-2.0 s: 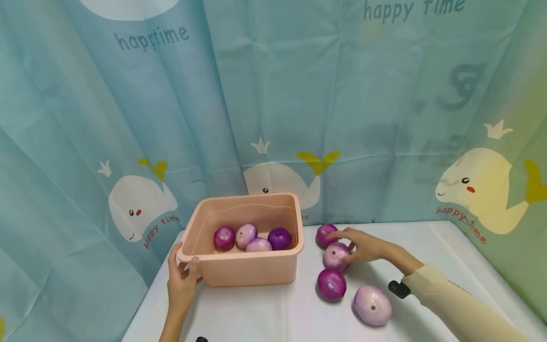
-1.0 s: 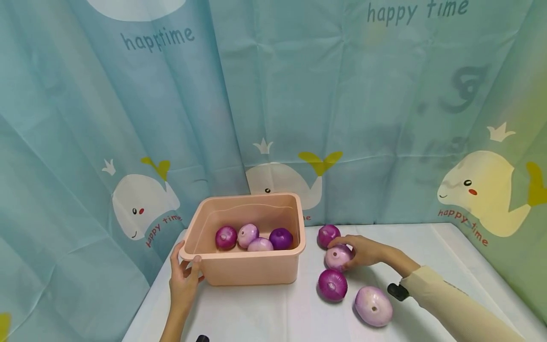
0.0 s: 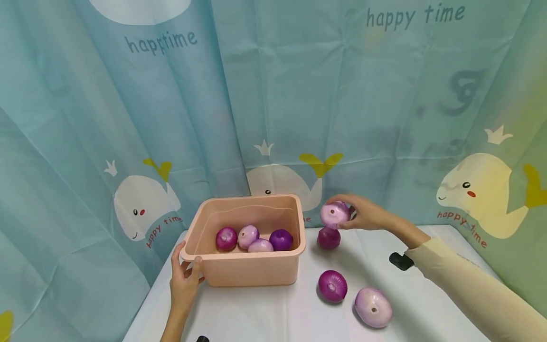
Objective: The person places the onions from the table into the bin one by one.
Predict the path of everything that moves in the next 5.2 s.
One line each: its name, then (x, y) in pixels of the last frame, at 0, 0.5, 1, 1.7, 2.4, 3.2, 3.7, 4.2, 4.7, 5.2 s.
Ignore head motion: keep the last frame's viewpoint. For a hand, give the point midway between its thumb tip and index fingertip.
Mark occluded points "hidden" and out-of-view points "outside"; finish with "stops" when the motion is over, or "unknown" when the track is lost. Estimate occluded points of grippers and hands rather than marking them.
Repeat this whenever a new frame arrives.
light purple onion: (334, 215) (332, 204) (313, 196) (269, 201) (268, 214) (266, 228) stops
right hand: (332, 218) (330, 206) (310, 199) (265, 205) unknown

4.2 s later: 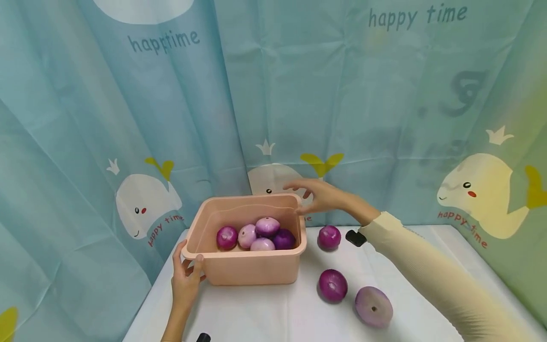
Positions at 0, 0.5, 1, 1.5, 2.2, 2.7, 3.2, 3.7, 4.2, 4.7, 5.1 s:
dark purple onion: (329, 238) (329, 238) (329, 238) (329, 238) (329, 238) (329, 238) (330, 238) (331, 224) (328, 203) (325, 194) (324, 193)
right hand: (289, 202) (319, 208) (329, 213) (329, 226) (326, 239) (326, 239) (327, 240) (327, 228) (325, 207) (323, 197) (321, 197)

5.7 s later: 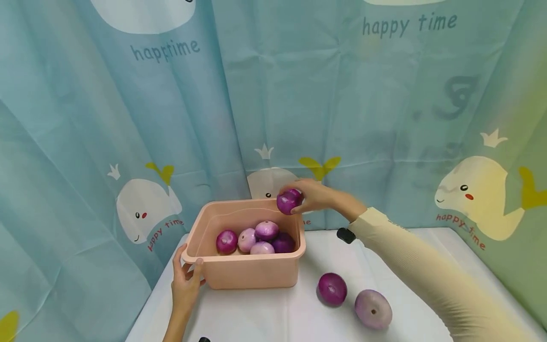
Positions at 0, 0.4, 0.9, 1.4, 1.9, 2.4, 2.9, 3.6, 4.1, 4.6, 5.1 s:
dark purple onion: (290, 200) (263, 209) (248, 216) (246, 218) (243, 234) (239, 252) stops
right hand: (285, 206) (259, 214) (245, 224) (241, 225) (240, 219) (252, 215) (291, 226) (348, 274) (369, 304) (371, 311) (373, 311)

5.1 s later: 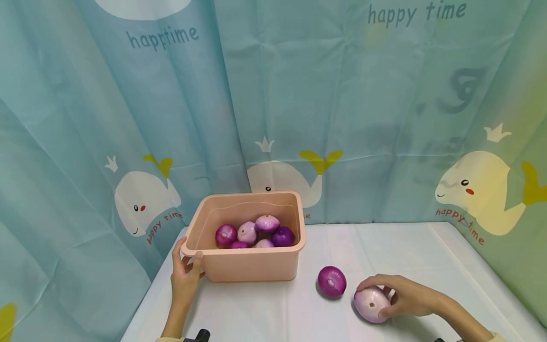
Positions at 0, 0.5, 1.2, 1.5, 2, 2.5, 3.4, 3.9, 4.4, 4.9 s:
large pale purple onion: (372, 304) (368, 288) (348, 229) (340, 211) (333, 200) (323, 198) (259, 203) (246, 214) (246, 216) (247, 237)
right hand: (372, 305) (367, 290) (345, 231) (337, 213) (330, 201) (319, 199) (254, 206) (241, 216) (239, 217) (243, 211)

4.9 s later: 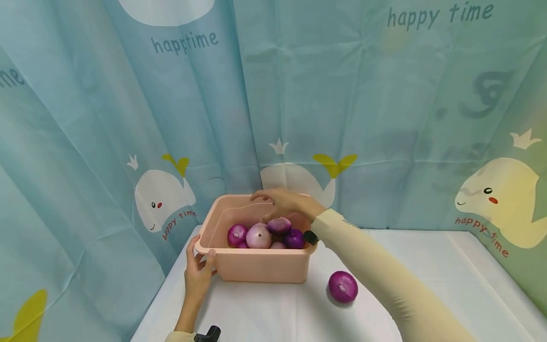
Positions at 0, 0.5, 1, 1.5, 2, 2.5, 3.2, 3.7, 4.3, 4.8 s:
dark purple onion: (343, 287) (343, 287) (343, 287) (343, 287) (343, 287) (343, 287) (343, 286) (343, 286) (346, 276) (348, 234)
right hand: (256, 212) (267, 207) (300, 211) (327, 225) (337, 245) (340, 276) (342, 287) (341, 288) (344, 278) (346, 237)

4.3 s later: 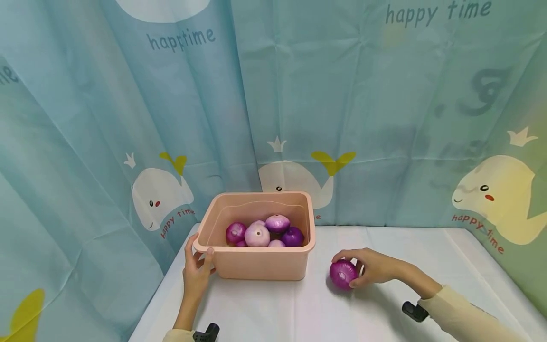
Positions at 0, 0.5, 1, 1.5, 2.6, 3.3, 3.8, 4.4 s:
dark purple onion: (344, 274) (346, 231) (341, 202) (336, 198) (269, 203) (265, 205) (251, 240) (251, 240)
right hand: (342, 276) (344, 235) (339, 205) (335, 199) (265, 207) (260, 207) (260, 205) (272, 203)

